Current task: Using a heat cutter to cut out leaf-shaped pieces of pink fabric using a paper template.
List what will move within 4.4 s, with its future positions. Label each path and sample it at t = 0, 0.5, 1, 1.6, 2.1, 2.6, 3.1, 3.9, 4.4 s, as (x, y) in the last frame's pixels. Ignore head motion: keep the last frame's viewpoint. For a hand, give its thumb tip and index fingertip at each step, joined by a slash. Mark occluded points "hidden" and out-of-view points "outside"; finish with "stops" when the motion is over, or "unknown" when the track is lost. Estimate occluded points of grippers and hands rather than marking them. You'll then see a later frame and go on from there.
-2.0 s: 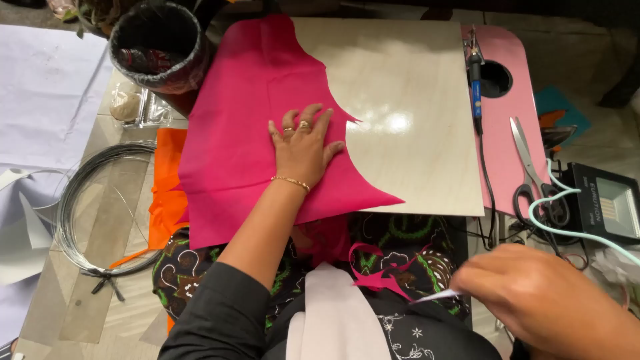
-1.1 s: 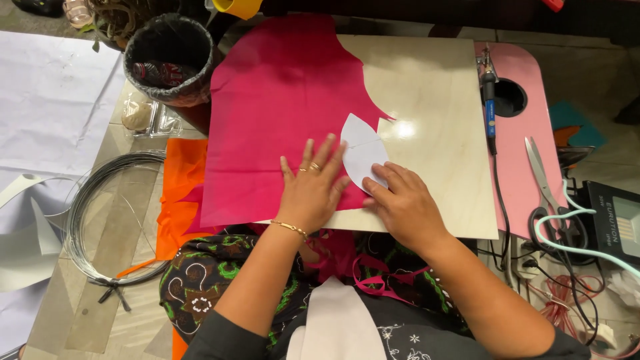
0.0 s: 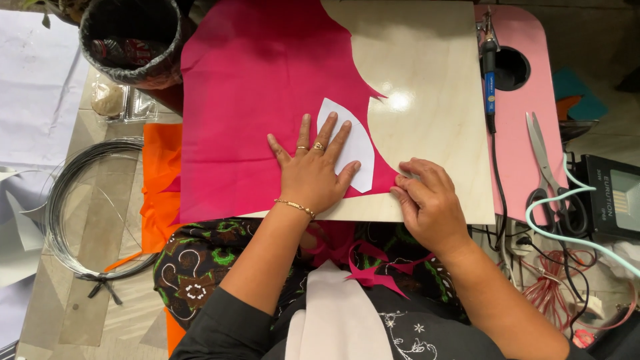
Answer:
blue-handled heat cutter: (489, 80) (489, 80) (489, 80) (489, 80) (489, 80) (489, 80) (489, 80) (489, 76) (510, 70)

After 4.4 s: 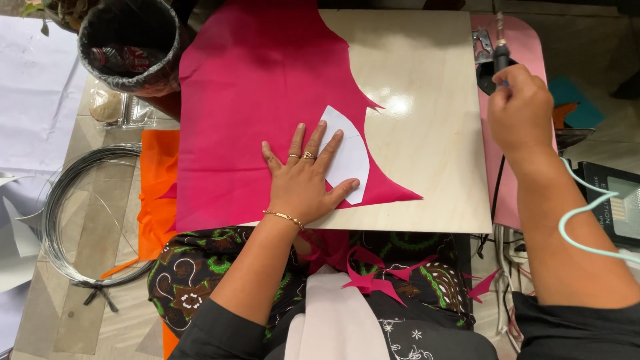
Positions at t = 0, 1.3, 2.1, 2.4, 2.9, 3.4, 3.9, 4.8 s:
blue-handled heat cutter: (504, 82) (450, 148) (410, 119) (406, 113) (405, 116) stops
left hand: (357, 180)/(339, 131) (354, 165)/(344, 130) (354, 169)/(334, 119) stops
right hand: (509, 91)/(498, 81) (429, 158)/(444, 148) (387, 114)/(395, 105) (387, 112)/(393, 106) (386, 117)/(393, 110) stops

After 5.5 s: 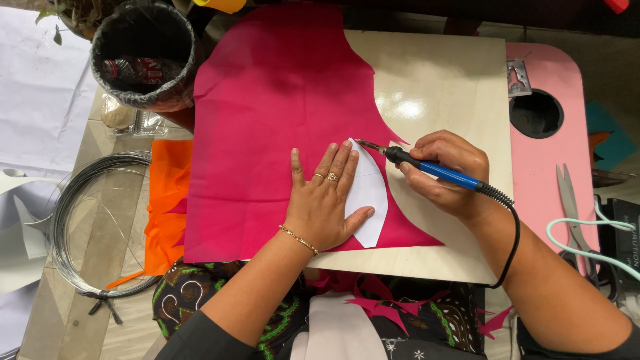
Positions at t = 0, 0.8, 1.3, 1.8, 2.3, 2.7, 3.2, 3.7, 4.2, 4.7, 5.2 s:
blue-handled heat cutter: (428, 168) (435, 177) (440, 185) (443, 191) (444, 202) (443, 214) (440, 224) (438, 234) (435, 242) (433, 247) (443, 247)
left hand: (373, 212)/(354, 155) (373, 210)/(358, 161) (375, 211)/(358, 160) (375, 209)/(363, 163) (375, 209)/(365, 162) (375, 210)/(365, 162) (375, 209)/(367, 164) (376, 210)/(371, 168) (374, 210)/(375, 173) stops
right hand: (403, 161)/(411, 157) (411, 172)/(419, 168) (416, 178)/(424, 175) (418, 183)/(426, 181) (422, 191)/(430, 190) (422, 201)/(430, 199) (420, 214)/(429, 211) (421, 220)/(426, 221) (420, 225)/(425, 228) (419, 233)/(424, 237) (428, 231)/(433, 235)

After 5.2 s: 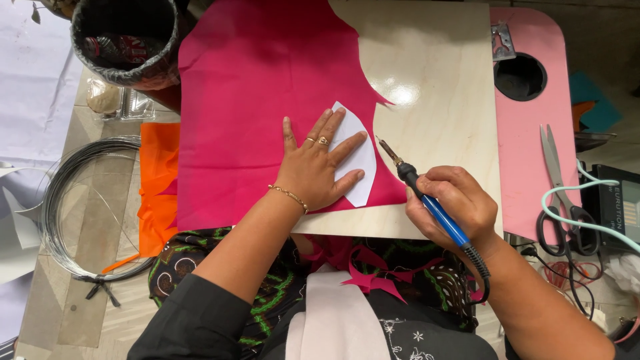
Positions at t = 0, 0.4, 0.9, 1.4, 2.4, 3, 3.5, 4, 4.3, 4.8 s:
blue-handled heat cutter: (427, 200) (421, 189) (418, 188) (418, 196) (416, 206) (416, 211) (413, 218) (409, 223) stops
right hand: (412, 185)/(418, 189) (406, 174)/(411, 175) (401, 174)/(407, 173) (403, 181)/(409, 184) (405, 189)/(410, 194) (405, 194)/(410, 200) (401, 201)/(408, 206) (398, 205)/(404, 211) stops

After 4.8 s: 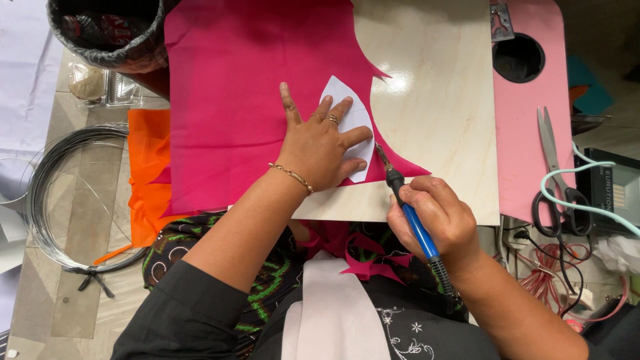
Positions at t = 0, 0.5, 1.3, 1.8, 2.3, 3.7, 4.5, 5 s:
blue-handled heat cutter: (408, 210) (406, 214) (402, 221) (400, 227) (398, 232) (393, 247) (390, 256) (389, 261)
right hand: (395, 192)/(402, 197) (394, 195)/(401, 200) (392, 200)/(397, 207) (392, 206)/(395, 213) (388, 211)/(392, 216) (384, 225)/(387, 232) (379, 236)/(387, 237) (376, 241)/(387, 242)

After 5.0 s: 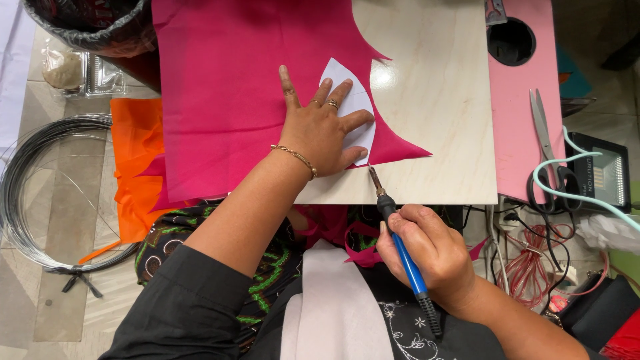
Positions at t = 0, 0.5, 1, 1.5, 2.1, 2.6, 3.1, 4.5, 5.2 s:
blue-handled heat cutter: (398, 241) (396, 245) (398, 252) (452, 157) (446, 117) (461, 95) (452, 52) outside (356, 22)
triangular pink fabric offcut: hidden (393, 148) (393, 148) (392, 148) (400, 131) (410, 122) stops
left hand: (369, 150)/(367, 118) (368, 150)/(367, 119) (368, 150)/(366, 118) (367, 149)/(364, 113) (362, 153)/(351, 103) (359, 130)/(355, 100) (361, 141)/(350, 103) (393, 158)/(355, 108) (412, 156)/(358, 111)
right hand: (384, 221)/(396, 221) (382, 225)/(394, 223) (385, 232)/(396, 229) (420, 145)/(440, 134) (412, 121)/(437, 93) (438, 86)/(446, 72) (415, 51)/(435, 38) (346, 28)/(353, 20) (335, 52)/(336, 52)

